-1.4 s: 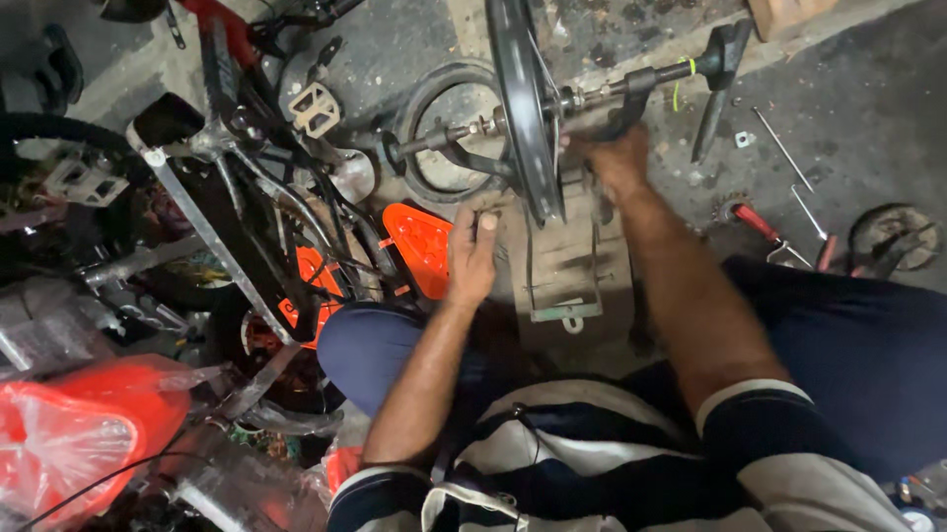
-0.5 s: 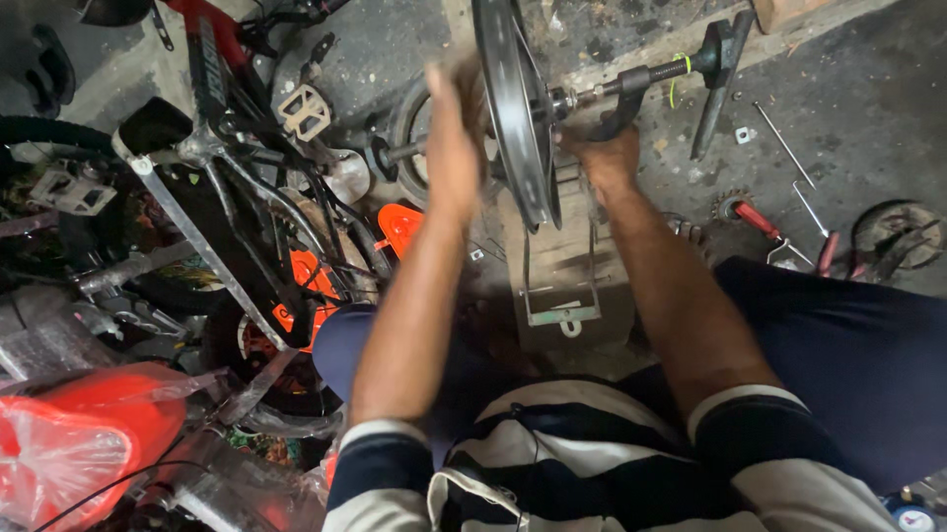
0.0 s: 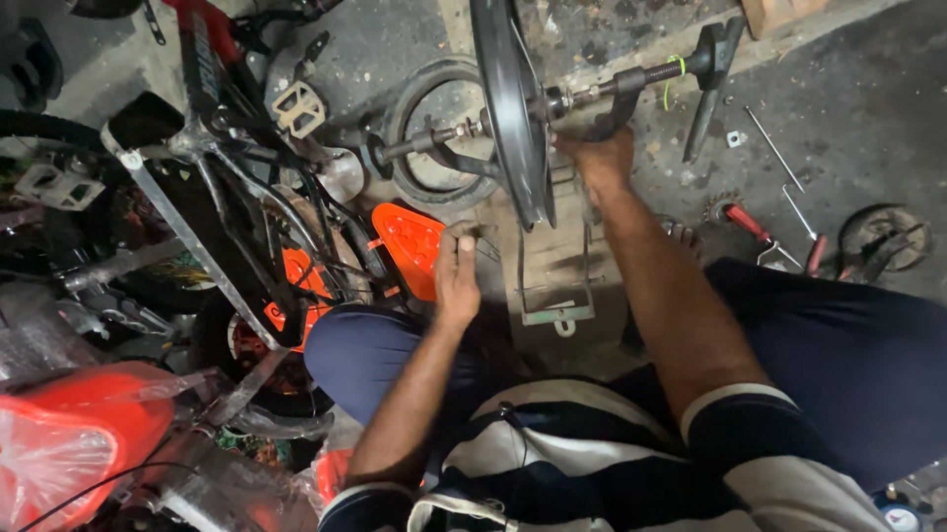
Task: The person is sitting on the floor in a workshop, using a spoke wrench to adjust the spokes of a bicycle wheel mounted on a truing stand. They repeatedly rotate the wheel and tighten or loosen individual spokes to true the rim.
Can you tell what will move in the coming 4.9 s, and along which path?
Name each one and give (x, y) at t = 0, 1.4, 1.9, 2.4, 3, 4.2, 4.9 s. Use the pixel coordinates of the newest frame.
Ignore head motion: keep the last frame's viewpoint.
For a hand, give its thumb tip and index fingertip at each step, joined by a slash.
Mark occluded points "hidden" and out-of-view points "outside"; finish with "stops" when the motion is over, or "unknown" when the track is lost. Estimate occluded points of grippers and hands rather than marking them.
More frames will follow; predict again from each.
left hand: (466, 240)/(473, 230) (515, 242)/(500, 214) (540, 237)/(520, 244) (539, 233)/(520, 245) (533, 237)/(517, 232) (523, 242)/(516, 223) (529, 245)/(508, 209)

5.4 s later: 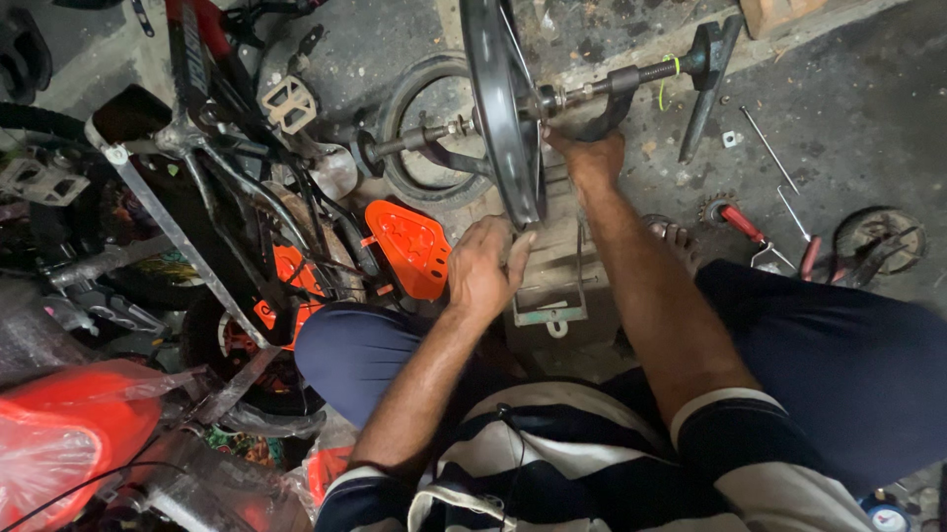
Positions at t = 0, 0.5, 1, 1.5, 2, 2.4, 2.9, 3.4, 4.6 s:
black spoked bicycle wheel: (506, 106) (505, 105) (504, 107) (518, 103) (614, 80) (627, 62) (667, 129) (678, 144) (638, 62)
small round metal spoke wrench: hidden hidden hidden hidden hidden (567, 164) hidden hidden (548, 183)
left hand: (528, 238)/(509, 236) (529, 238)/(511, 237) (528, 238)/(508, 244) (490, 192)/(485, 170) (530, 160)/(516, 133) (526, 162)/(524, 150) (546, 163)/(548, 150) (576, 185)/(560, 156) (538, 158)/(546, 162)
right hand: (544, 129)/(572, 120) (544, 130)/(568, 120) (542, 131)/(565, 122) (558, 151)/(562, 136) (619, 191)/(609, 172) (575, 172)/(566, 159) (569, 197)/(565, 180) (557, 193)/(555, 172) (554, 195)/(566, 172)

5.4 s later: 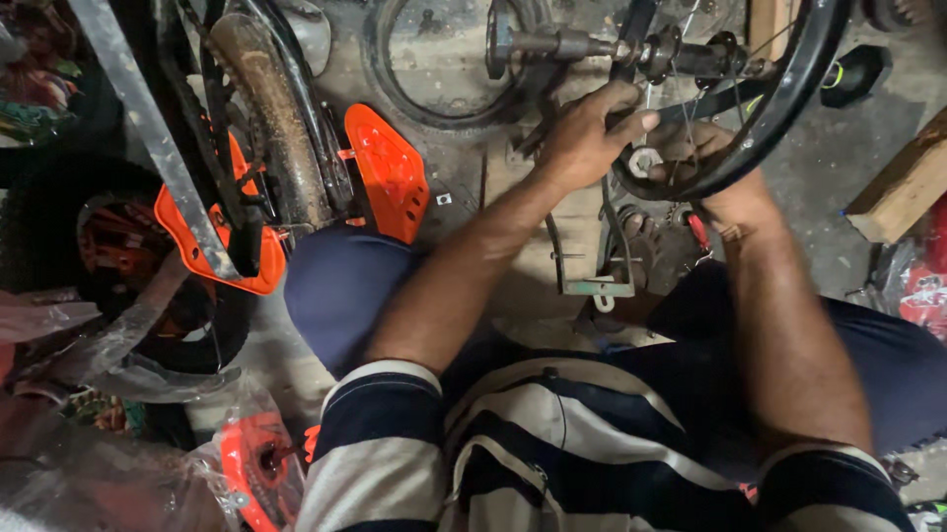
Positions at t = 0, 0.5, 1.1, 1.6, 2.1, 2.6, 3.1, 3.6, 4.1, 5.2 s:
black spoked bicycle wheel: (718, 62) (727, 57) (733, 51) (723, 55) (726, 58) (721, 57) (716, 62) (713, 63) (710, 72) (695, 72)
small round metal spoke wrench: (645, 161) (662, 151) (653, 151) (650, 149) (689, 139) (657, 149) (647, 153) (654, 155) (632, 163) (650, 151)
left hand: (654, 119)/(635, 97) (658, 119)/(640, 97) (662, 118)/(641, 96) (660, 120)/(639, 97) (655, 115)/(640, 97) (652, 132)/(649, 117) (647, 133)/(644, 118) (653, 153)/(642, 115) (648, 129)/(618, 71) (651, 139)/(630, 85)
right hand: (653, 168)/(661, 148) (663, 154)/(681, 138) (665, 158)/(665, 131) (648, 164)/(670, 156) (694, 149)/(716, 126) (658, 154)/(664, 132) (661, 150)/(654, 143) (659, 164)/(668, 128) (641, 156)/(641, 140) (639, 164)/(635, 138)

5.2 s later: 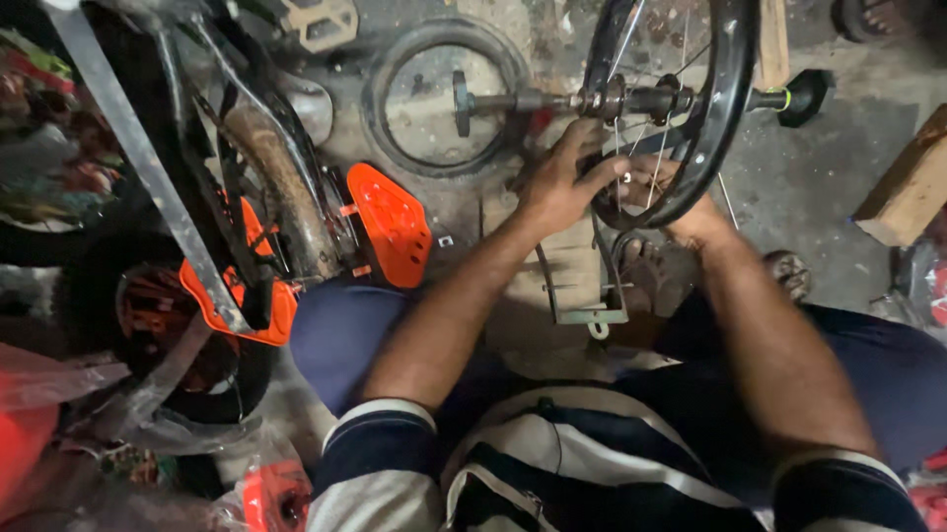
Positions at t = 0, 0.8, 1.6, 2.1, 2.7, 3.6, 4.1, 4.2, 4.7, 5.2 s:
black spoked bicycle wheel: (666, 98) (628, 108) (639, 112) (630, 115) stops
left hand: (622, 168)/(597, 121) (548, 158)/(513, 141) (522, 135)/(525, 111) (555, 146)/(531, 138) (560, 147)/(534, 117) (531, 137)/(525, 116) (554, 152)/(535, 120) (554, 150)/(534, 131) (547, 144)/(528, 114) (550, 148)/(528, 147)
right hand: (618, 190)/(612, 166) (656, 171)/(652, 158) (755, 148)/(756, 146) (629, 256)/(635, 243) (728, 140)/(720, 138) (734, 115)/(732, 119) (728, 121)/(727, 124) (725, 129)/(721, 130) (698, 153)/(701, 155) (698, 151)/(697, 153)

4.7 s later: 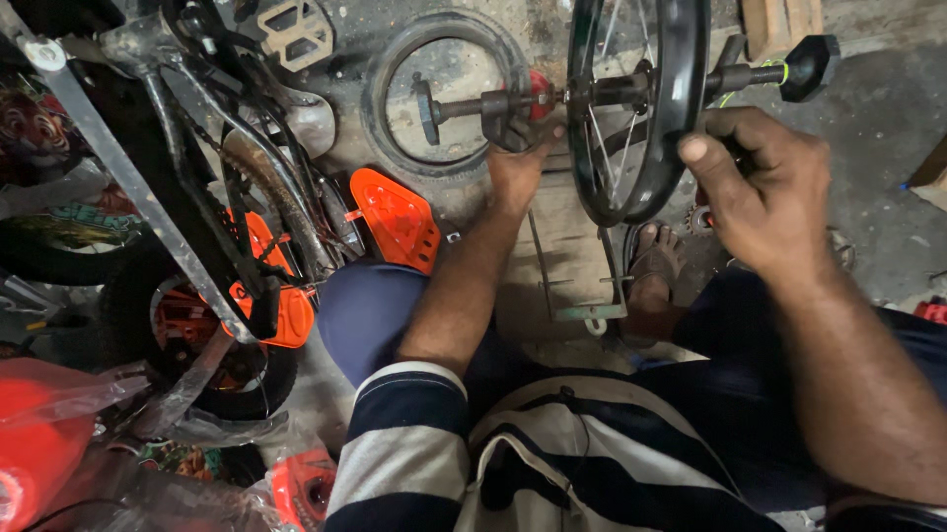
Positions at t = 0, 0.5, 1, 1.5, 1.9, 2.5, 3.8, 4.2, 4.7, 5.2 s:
black spoked bicycle wheel: (636, 92) (635, 93) (636, 91) (638, 90) (638, 88) (640, 86) (694, 68) (683, 69) (686, 64) (691, 65)
left hand: (549, 131)/(528, 100) (556, 133)/(532, 135) (558, 132)/(529, 104) (554, 135)/(533, 123) (558, 131)/(534, 107) (556, 131)/(534, 120) (599, 174)/(597, 161) stops
right hand: (689, 138)/(697, 138) (689, 136)/(693, 136) (688, 134)/(697, 139) (691, 132)/(697, 140) (691, 132)/(697, 143) (698, 113)/(695, 143) (624, 161)/(627, 156) (613, 167)/(619, 141) (627, 165)/(634, 138) (639, 177)/(634, 156)

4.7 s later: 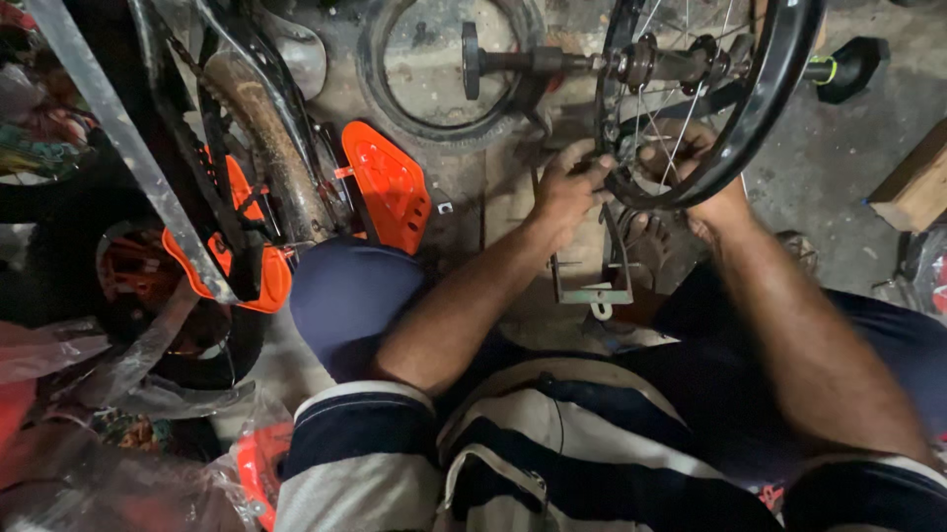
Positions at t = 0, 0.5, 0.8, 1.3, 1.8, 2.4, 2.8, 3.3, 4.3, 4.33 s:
small round metal spoke wrench: (630, 151) (643, 164) (632, 165) (624, 165) (650, 168) (634, 150) (629, 153) (627, 154) (641, 149) (641, 149)
left hand: (609, 159)/(603, 147) (613, 159)/(608, 145) (613, 159)/(609, 146) (597, 172)/(599, 141) (609, 159)/(606, 143) (617, 174)/(610, 152) (623, 177)/(611, 158) (623, 175)/(617, 157) stops
right hand: (648, 156)/(656, 130) (662, 168)/(657, 147) (646, 177)/(644, 152) (649, 144)/(640, 145) (658, 172)/(672, 150) (663, 172)/(641, 136) (644, 170)/(631, 140) (624, 162)/(636, 142) (644, 148)/(644, 134) (642, 146)/(644, 133)

